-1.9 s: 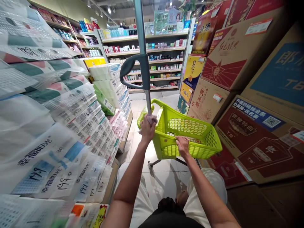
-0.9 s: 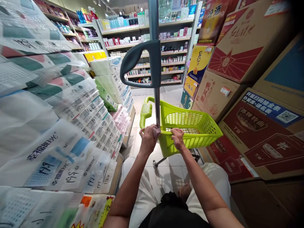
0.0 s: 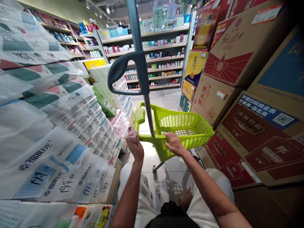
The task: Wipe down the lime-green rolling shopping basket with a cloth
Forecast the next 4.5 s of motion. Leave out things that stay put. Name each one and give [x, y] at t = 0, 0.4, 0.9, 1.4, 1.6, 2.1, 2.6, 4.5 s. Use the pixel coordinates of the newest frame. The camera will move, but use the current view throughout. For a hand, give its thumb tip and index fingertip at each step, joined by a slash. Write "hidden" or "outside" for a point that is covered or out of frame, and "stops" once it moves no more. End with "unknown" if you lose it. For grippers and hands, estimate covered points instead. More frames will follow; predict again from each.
lime-green rolling shopping basket: [176, 130] [173, 129] [169, 136] [164, 142] [164, 147] [162, 150] [158, 148] [156, 152]
pale pink cloth: [133, 134] [151, 140] [145, 125] [136, 125] [136, 125] [137, 120] [154, 113] [155, 119]
left hand: [137, 136]/[133, 133] [152, 143]/[149, 136] [144, 127]/[146, 122] [138, 126]/[137, 125] [138, 126]/[137, 125] [138, 121]/[138, 120] [153, 114]/[154, 113] [156, 125]/[159, 123]
right hand: [167, 140]/[163, 136] [170, 138]/[174, 141] [162, 145]/[169, 148] [157, 141]/[158, 142] [157, 119]/[154, 114] [160, 111]/[160, 111] [162, 112]/[162, 112] [162, 113]/[162, 113]

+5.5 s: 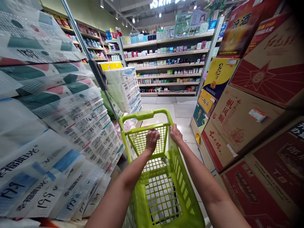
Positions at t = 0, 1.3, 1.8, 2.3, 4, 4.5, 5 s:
lime-green rolling shopping basket: [158, 172] [166, 173] stops
pale pink cloth: [154, 132] [145, 135] [143, 134] [142, 143] [164, 139] [163, 139] [147, 137]
left hand: [154, 138]/[158, 135] [145, 138]/[144, 133] [145, 139]/[142, 133] [147, 137]/[144, 131] [167, 142]/[172, 142] [169, 147]/[170, 147] [152, 142]/[153, 143]
right hand: [172, 126]/[172, 124] [179, 126]/[180, 125] stops

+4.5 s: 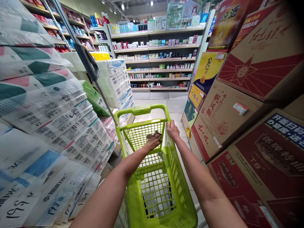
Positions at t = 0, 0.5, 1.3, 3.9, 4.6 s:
lime-green rolling shopping basket: [155, 167] [154, 169] [160, 170] [162, 145] [165, 146]
pale pink cloth: [153, 136] [137, 135] [134, 125] [111, 125] [126, 142]
left hand: [159, 143]/[161, 143] [142, 139]/[143, 141] [141, 128]/[143, 129] [117, 123]/[100, 114] [131, 144]/[125, 136]
right hand: [168, 122]/[169, 121] [168, 122]/[168, 121] [171, 123]/[173, 122] [156, 153]/[150, 149] [159, 155]/[157, 150]

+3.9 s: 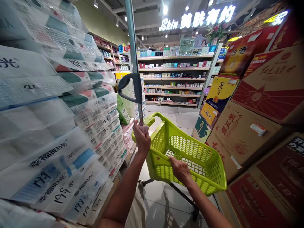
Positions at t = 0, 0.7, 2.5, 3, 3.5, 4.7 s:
lime-green rolling shopping basket: [181, 155] [183, 157] [193, 159] [191, 157] [190, 157] [190, 154]
pale pink cloth: [143, 130] [150, 147] hidden [160, 175] [161, 176] [155, 169]
left hand: [147, 129]/[135, 120] [154, 149]/[150, 141] unknown
right hand: [175, 163]/[168, 159] [178, 165]/[176, 161] [190, 171]/[189, 171] [189, 171]/[189, 172] [189, 172]/[189, 172] [183, 165]/[184, 165]

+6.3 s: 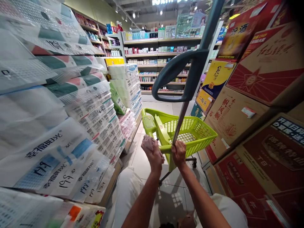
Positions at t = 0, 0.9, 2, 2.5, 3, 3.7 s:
pale pink cloth: [149, 144] [166, 145] [179, 154] [158, 140] [161, 133] [162, 132]
left hand: [155, 141]/[148, 141] [173, 150]/[164, 149] [186, 157]/[181, 153] [160, 141]/[161, 135] [166, 132]/[165, 131] [164, 138]/[166, 129]
right hand: [173, 146]/[171, 148] [183, 146]/[180, 149] [190, 141]/[188, 147] [190, 143]/[191, 149] [199, 141]/[199, 148] [204, 149]/[207, 144]

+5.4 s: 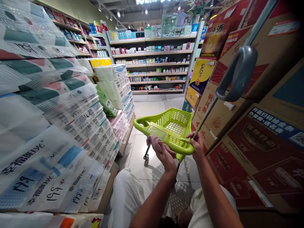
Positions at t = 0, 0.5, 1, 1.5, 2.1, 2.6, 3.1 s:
lime-green rolling shopping basket: [169, 130] [170, 131] [169, 131] [171, 133] [169, 132] [172, 133] [172, 139]
pale pink cloth: hidden hidden [147, 125] [152, 138] [146, 133] [155, 131] [161, 143]
right hand: [190, 141]/[192, 136] [189, 141]/[192, 136] [191, 139]/[193, 134] [197, 147]/[196, 153] [195, 142]/[197, 149] [192, 137]/[192, 143] [197, 137]/[195, 140]

